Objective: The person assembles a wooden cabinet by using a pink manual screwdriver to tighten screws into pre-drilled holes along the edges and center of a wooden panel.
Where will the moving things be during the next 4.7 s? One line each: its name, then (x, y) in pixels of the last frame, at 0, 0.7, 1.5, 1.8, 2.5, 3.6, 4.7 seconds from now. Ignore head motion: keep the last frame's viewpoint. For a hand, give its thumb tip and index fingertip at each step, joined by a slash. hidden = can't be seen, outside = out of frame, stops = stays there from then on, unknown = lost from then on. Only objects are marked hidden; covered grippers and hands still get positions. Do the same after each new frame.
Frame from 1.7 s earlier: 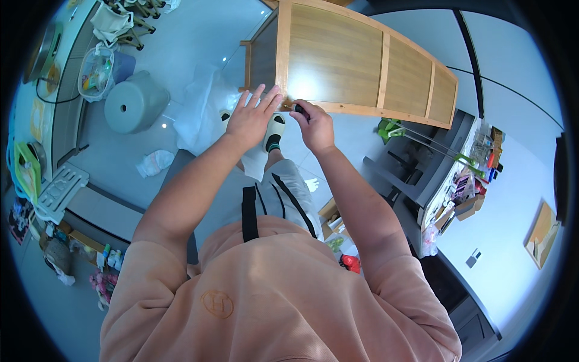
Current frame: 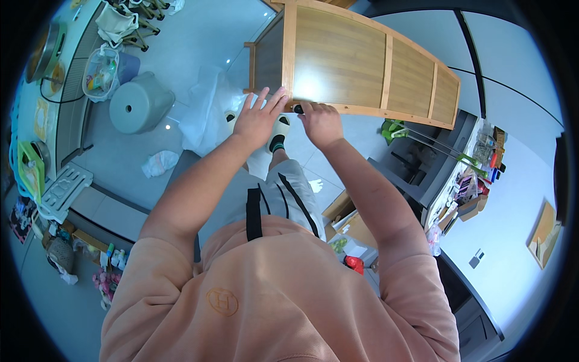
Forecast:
pink and black ratchet screwdriver: (308, 110) (310, 105) (309, 105) (293, 127) (305, 121) (285, 78) (285, 116)
left hand: (265, 120)/(284, 96) (264, 120)/(284, 96) (264, 120)/(284, 94) (264, 120)/(282, 94) (267, 121)/(284, 95) (241, 110)/(237, 96) (246, 115)/(262, 89)
right hand: (298, 117)/(306, 110) (309, 108)/(309, 104) (307, 109)/(309, 106) (289, 115)/(298, 120) (303, 134)/(309, 111) (277, 82)/(285, 62) (287, 142)/(284, 139)

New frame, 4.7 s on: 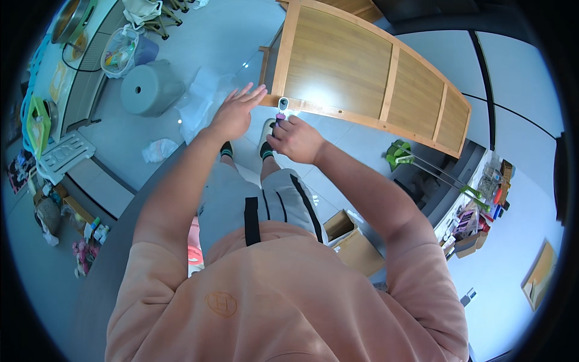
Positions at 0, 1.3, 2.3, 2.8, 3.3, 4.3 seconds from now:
pink and black ratchet screwdriver: (280, 117) (311, 90) (310, 92) (303, 108) (284, 130) (309, 93)
left hand: (243, 111)/(262, 89) (275, 108)/(277, 90) (277, 115)/(276, 99) (278, 112)/(275, 100) stops
right hand: (279, 143)/(276, 140) (301, 109)/(301, 97) (301, 106)/(302, 100) (291, 113)/(301, 112) (281, 108)/(291, 121) (297, 105)/(301, 100)

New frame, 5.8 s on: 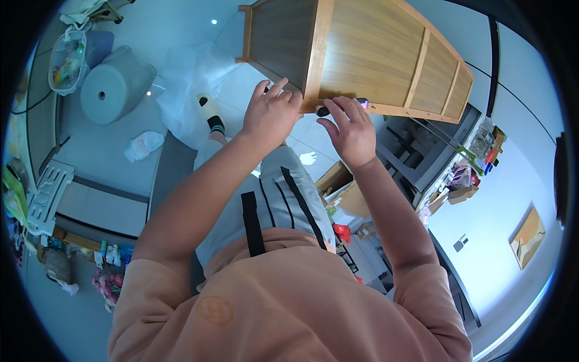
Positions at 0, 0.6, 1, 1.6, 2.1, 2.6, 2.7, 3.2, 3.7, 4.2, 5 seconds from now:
pink and black ratchet screwdriver: (343, 107) (322, 146) (334, 112) (295, 129) (265, 113) (294, 64) (295, 65) (318, 87) (323, 87) (325, 94) (337, 101)
left hand: (297, 117)/(294, 97) (305, 127)/(306, 105) (296, 119)/(297, 101) (283, 113)/(287, 88) (224, 111)/(219, 92) (279, 106)/(276, 77) (280, 101)/(277, 77) (286, 97)/(284, 80) (291, 95)/(289, 81) (296, 96)/(292, 83) (310, 102)/(306, 85)
right hand: (321, 122)/(330, 104) (318, 126)/(331, 137) (325, 119)/(339, 107) (312, 120)/(327, 115) (270, 116)/(269, 105) (283, 65)/(303, 47) (297, 66)/(304, 36) (312, 99)/(323, 86) (312, 97)/(324, 87) (312, 100)/(326, 95) (329, 107)/(333, 92)

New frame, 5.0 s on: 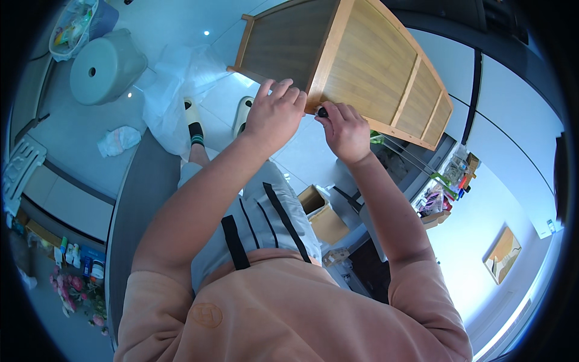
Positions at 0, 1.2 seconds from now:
pink and black ratchet screwdriver: (328, 115) (351, 122)
right hand: (319, 120)/(325, 106) (342, 110)/(340, 107)

